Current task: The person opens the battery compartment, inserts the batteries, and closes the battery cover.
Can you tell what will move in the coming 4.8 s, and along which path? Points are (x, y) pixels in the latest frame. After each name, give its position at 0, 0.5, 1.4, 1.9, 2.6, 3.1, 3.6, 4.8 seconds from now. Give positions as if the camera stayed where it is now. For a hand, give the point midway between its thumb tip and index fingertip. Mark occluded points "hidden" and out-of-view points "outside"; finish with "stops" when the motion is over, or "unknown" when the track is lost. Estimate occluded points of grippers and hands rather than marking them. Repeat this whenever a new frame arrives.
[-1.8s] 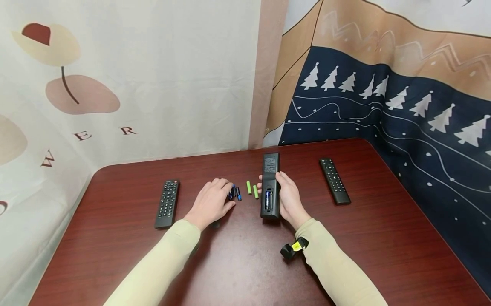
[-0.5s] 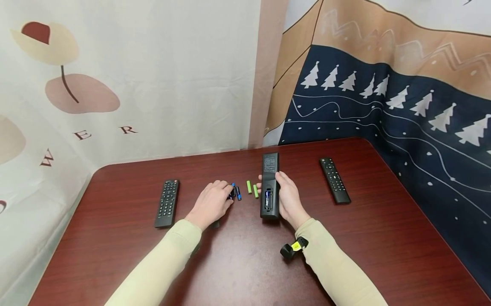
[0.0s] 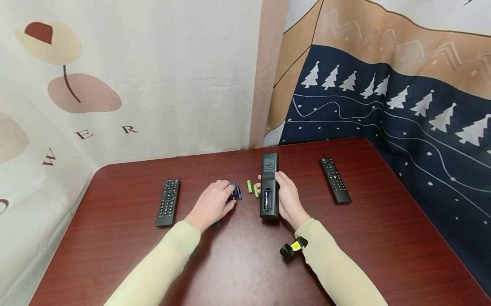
dark blue battery: (232, 196) (238, 197) (246, 199) (252, 200) (259, 202) (264, 204) stops
left hand: (227, 197) (232, 197) (240, 201) (246, 202) (254, 202) (259, 205) stops

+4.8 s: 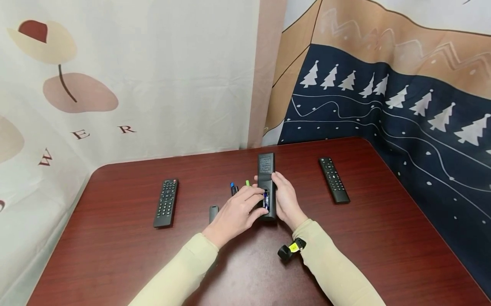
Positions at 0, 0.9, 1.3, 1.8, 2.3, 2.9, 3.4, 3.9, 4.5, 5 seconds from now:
left hand: (260, 205) (259, 203) (259, 203) (258, 200) (255, 202) (244, 203) (234, 203) (227, 205) (220, 209) (215, 212)

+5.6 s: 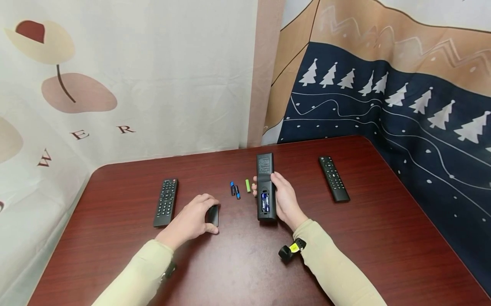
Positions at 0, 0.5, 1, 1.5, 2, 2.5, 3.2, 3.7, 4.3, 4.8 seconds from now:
black battery cover: (213, 215) (214, 216) (217, 214) (226, 208) (237, 205) (245, 203) (253, 201) (257, 203) stops
left hand: (212, 218) (212, 218) (214, 214) (223, 207) (232, 204) (240, 203) (249, 203) (253, 204) stops

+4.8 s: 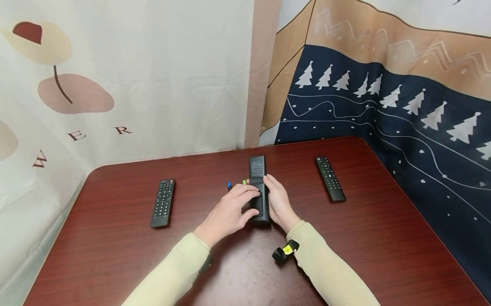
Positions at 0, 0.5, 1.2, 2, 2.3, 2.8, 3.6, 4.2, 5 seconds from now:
black remote with white buttons: (260, 188) (260, 187) (263, 187) (263, 187) (264, 187) (265, 187) (272, 184) (281, 181) (290, 180)
black battery cover: (256, 203) (257, 203) (260, 206) (261, 205) (262, 205) (264, 204) (272, 201) hidden hidden
left hand: (253, 204) (253, 204) (255, 210) (255, 208) (256, 208) (249, 205) (228, 197) (214, 195) (192, 190)
right hand: (254, 174) (254, 173) (260, 171) (257, 171) (258, 171) (259, 172) (266, 169) (272, 168) (282, 168)

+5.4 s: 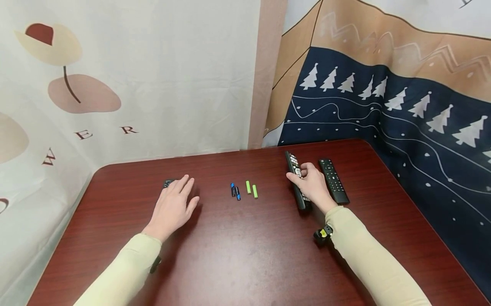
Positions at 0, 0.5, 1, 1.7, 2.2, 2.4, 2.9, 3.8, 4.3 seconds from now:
black remote with dark buttons: (167, 184) (167, 184) (167, 184) (171, 195) (170, 195) (169, 195) (169, 193) (174, 188) (178, 186)
left hand: (187, 188) (179, 187) (171, 189) (165, 190) (164, 191) (164, 191) (163, 191) (168, 185) (174, 183)
right hand: (289, 170) (293, 172) (296, 173) (298, 174) (299, 175) (297, 176) stops

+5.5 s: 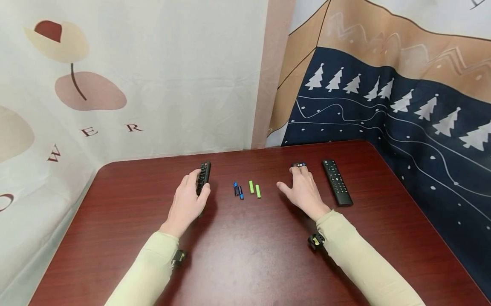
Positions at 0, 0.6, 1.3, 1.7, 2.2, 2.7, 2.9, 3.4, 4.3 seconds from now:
black remote with dark buttons: (203, 184) (211, 186) (220, 187) (224, 188) (228, 189) (230, 190) (230, 190) (230, 189) (235, 192)
left hand: (197, 176) (204, 175) (211, 174) (214, 175) (219, 178) (219, 178) (220, 178) (221, 177) (228, 180)
right hand: (278, 177) (268, 179) (251, 184) (240, 190) (231, 196) stops

